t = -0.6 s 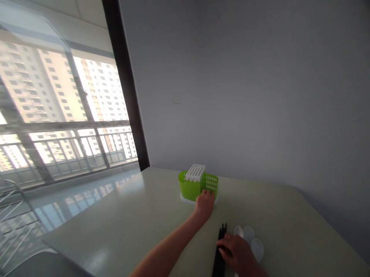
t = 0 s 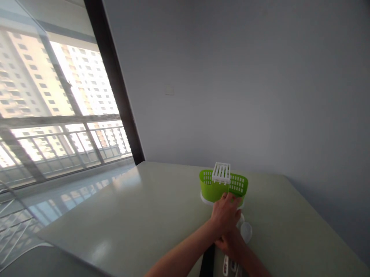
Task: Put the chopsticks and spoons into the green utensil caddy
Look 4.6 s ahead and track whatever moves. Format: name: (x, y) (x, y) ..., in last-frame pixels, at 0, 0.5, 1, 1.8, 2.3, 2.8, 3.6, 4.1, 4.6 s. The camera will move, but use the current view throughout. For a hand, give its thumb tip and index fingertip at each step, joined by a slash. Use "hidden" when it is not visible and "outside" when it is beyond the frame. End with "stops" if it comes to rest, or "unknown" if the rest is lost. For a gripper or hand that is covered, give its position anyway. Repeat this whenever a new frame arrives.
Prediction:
pair of black chopsticks: (207, 258) (207, 258) (208, 252) (195, 223) (207, 221) (213, 225) (211, 167) (216, 168) (218, 164)
left hand: (238, 213)/(240, 202) outside/(213, 273) outside/(215, 256) (188, 234)/(190, 231) (212, 230)/(214, 228) (215, 232)/(216, 230) (212, 167)/(212, 167) (213, 171)/(216, 169) (205, 202)/(206, 199)
right hand: (218, 238)/(213, 230) (215, 238)/(210, 236) (216, 240)/(213, 241) (217, 239)/(216, 240) (211, 244)/(211, 238) (211, 244)/(207, 244) (214, 236)/(213, 237) (213, 237)/(213, 238) (215, 238)/(216, 243)

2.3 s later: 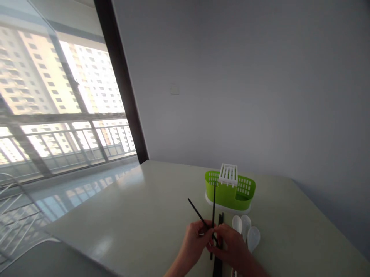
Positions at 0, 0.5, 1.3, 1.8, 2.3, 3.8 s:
pair of black chopsticks: (209, 221) (216, 225) (215, 167) (220, 168) stops
pair of black chopsticks: (218, 254) (218, 254) (218, 254) (218, 254) (218, 254) (207, 225)
left hand: (214, 230)/(216, 228) (217, 232)/(219, 230) (215, 167)/(215, 168) (216, 172)/(219, 170) (207, 202)/(209, 200) (206, 227)/(210, 222)
right hand: (213, 244)/(214, 238) (213, 244)/(209, 244) (216, 236)/(214, 237) (215, 237)/(214, 239) (217, 238)/(218, 243) (212, 245)/(212, 235)

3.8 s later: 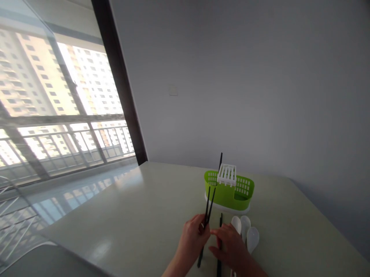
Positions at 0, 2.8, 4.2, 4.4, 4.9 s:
pair of black chopsticks: (206, 225) (217, 169) stops
pair of black chopsticks: (220, 248) (221, 231) (214, 217) (216, 219) (218, 221)
left hand: (205, 228)/(209, 223) (216, 233)/(219, 232) (215, 215)/(218, 213) (217, 218)/(218, 216) (218, 222)/(221, 218)
right hand: (212, 247)/(211, 236) (225, 225)/(223, 224) (213, 243)/(213, 233) (215, 237)/(217, 241) (215, 241)/(214, 243)

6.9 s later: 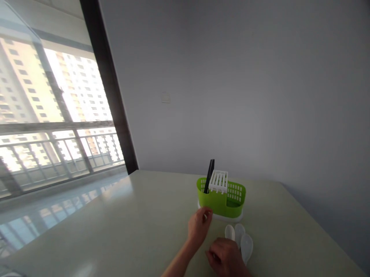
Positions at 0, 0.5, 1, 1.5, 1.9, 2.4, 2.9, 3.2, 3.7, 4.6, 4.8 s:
white soup spoon: (230, 235) (230, 235) (211, 231) (212, 235) (198, 183) (202, 176) (204, 179) stops
white soup spoon: (239, 236) (239, 236) (239, 236) (239, 236) (239, 236) (239, 236) (239, 236) (239, 236) (237, 232) (214, 225) (214, 228)
left hand: (210, 213)/(212, 212) (223, 235)/(224, 234) (207, 215)/(207, 217) (207, 231)/(211, 228) (189, 180)/(188, 180) (201, 172)/(199, 173) (200, 176)/(200, 172) (205, 196)/(206, 194) (234, 232)/(234, 231) (207, 219)/(208, 218) (206, 222)/(208, 220)
right hand: (209, 251)/(214, 259) (210, 250)/(216, 261) (213, 239)/(215, 233) (210, 246)/(213, 254) (215, 239)/(212, 234) (214, 239)/(211, 241) (214, 241)/(211, 243) (212, 245)/(208, 246) (213, 244)/(216, 252) (212, 244)/(217, 253) (213, 240)/(218, 247)

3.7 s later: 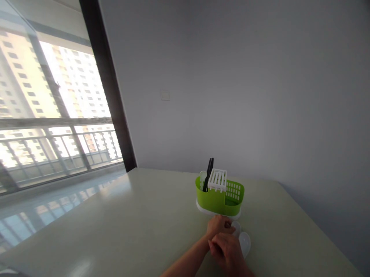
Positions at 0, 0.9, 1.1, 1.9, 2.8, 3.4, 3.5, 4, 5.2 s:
white soup spoon: (235, 231) (213, 224) (212, 226) (204, 211) (202, 177) (203, 181) stops
white soup spoon: (245, 245) (245, 245) (245, 245) (245, 245) (245, 245) (245, 245) (245, 245) (226, 232) (196, 190)
left hand: (232, 231)/(231, 229) (206, 218)/(207, 217) (204, 220)/(207, 219) (202, 208)/(201, 215) (200, 178)/(198, 180) (222, 222)/(221, 221) (229, 234)/(229, 230) (222, 225)/(223, 225) (190, 186)/(190, 186)
right hand: (211, 242)/(214, 250) (210, 242)/(215, 251) (211, 238)/(216, 245) (211, 238)/(209, 230) (210, 241)/(207, 242) (210, 247)/(208, 251) (212, 246)/(211, 250) (213, 243)/(213, 246) (211, 240)/(208, 240)

